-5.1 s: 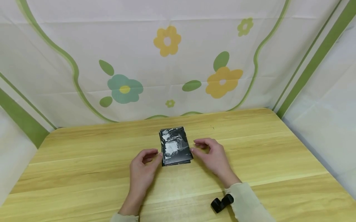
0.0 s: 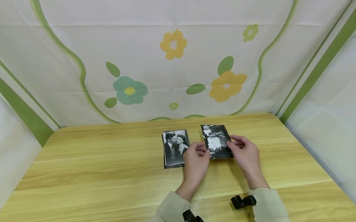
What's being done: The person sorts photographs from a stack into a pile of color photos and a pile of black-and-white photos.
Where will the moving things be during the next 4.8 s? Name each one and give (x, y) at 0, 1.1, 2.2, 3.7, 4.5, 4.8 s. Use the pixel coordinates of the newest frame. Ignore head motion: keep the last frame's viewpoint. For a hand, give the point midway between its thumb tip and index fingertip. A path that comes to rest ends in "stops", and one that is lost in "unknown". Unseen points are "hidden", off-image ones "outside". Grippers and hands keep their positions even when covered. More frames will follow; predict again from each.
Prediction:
left hand: (209, 150) (210, 154) (186, 150) (165, 156) stops
right hand: (230, 140) (229, 143) (213, 138) (190, 152) stops

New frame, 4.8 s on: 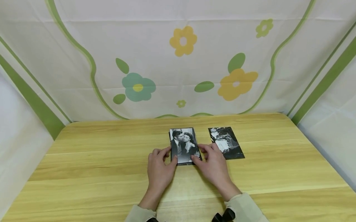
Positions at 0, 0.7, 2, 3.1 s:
black-and-white photo of a couple: (185, 145) (184, 145) (182, 141) (193, 138)
left hand: (173, 154) (173, 154) (170, 151) (181, 148)
right hand: (195, 152) (195, 152) (195, 147) (206, 142)

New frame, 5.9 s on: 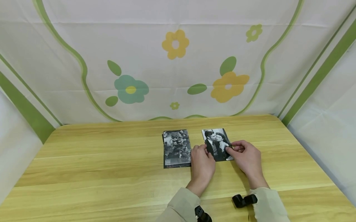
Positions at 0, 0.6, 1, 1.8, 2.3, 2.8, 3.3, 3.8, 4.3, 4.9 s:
left hand: (209, 151) (209, 151) (211, 151) (161, 153) (158, 155) (162, 157) (165, 157) stops
right hand: (230, 148) (230, 147) (233, 142) (205, 142) (196, 150) (192, 153) (189, 155) stops

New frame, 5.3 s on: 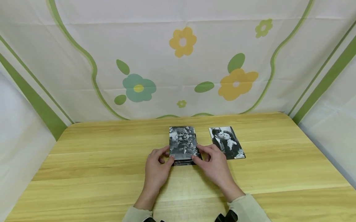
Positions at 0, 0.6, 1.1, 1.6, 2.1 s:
black-and-white photo of a crowd: (183, 142) (182, 138) (182, 136) (170, 139) (174, 139)
left hand: (172, 153) (170, 148) (168, 145) (155, 148) (160, 148)
right hand: (194, 152) (195, 148) (195, 146) (182, 149) (187, 150)

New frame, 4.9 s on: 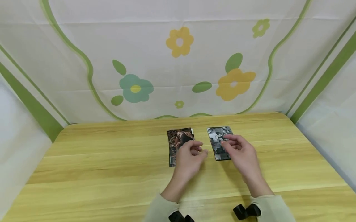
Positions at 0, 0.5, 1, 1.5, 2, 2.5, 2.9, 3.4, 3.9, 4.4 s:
left hand: (206, 149) (179, 150) (163, 153) (167, 153) (169, 156) stops
right hand: (224, 139) (211, 143) (206, 148) (196, 155) stops

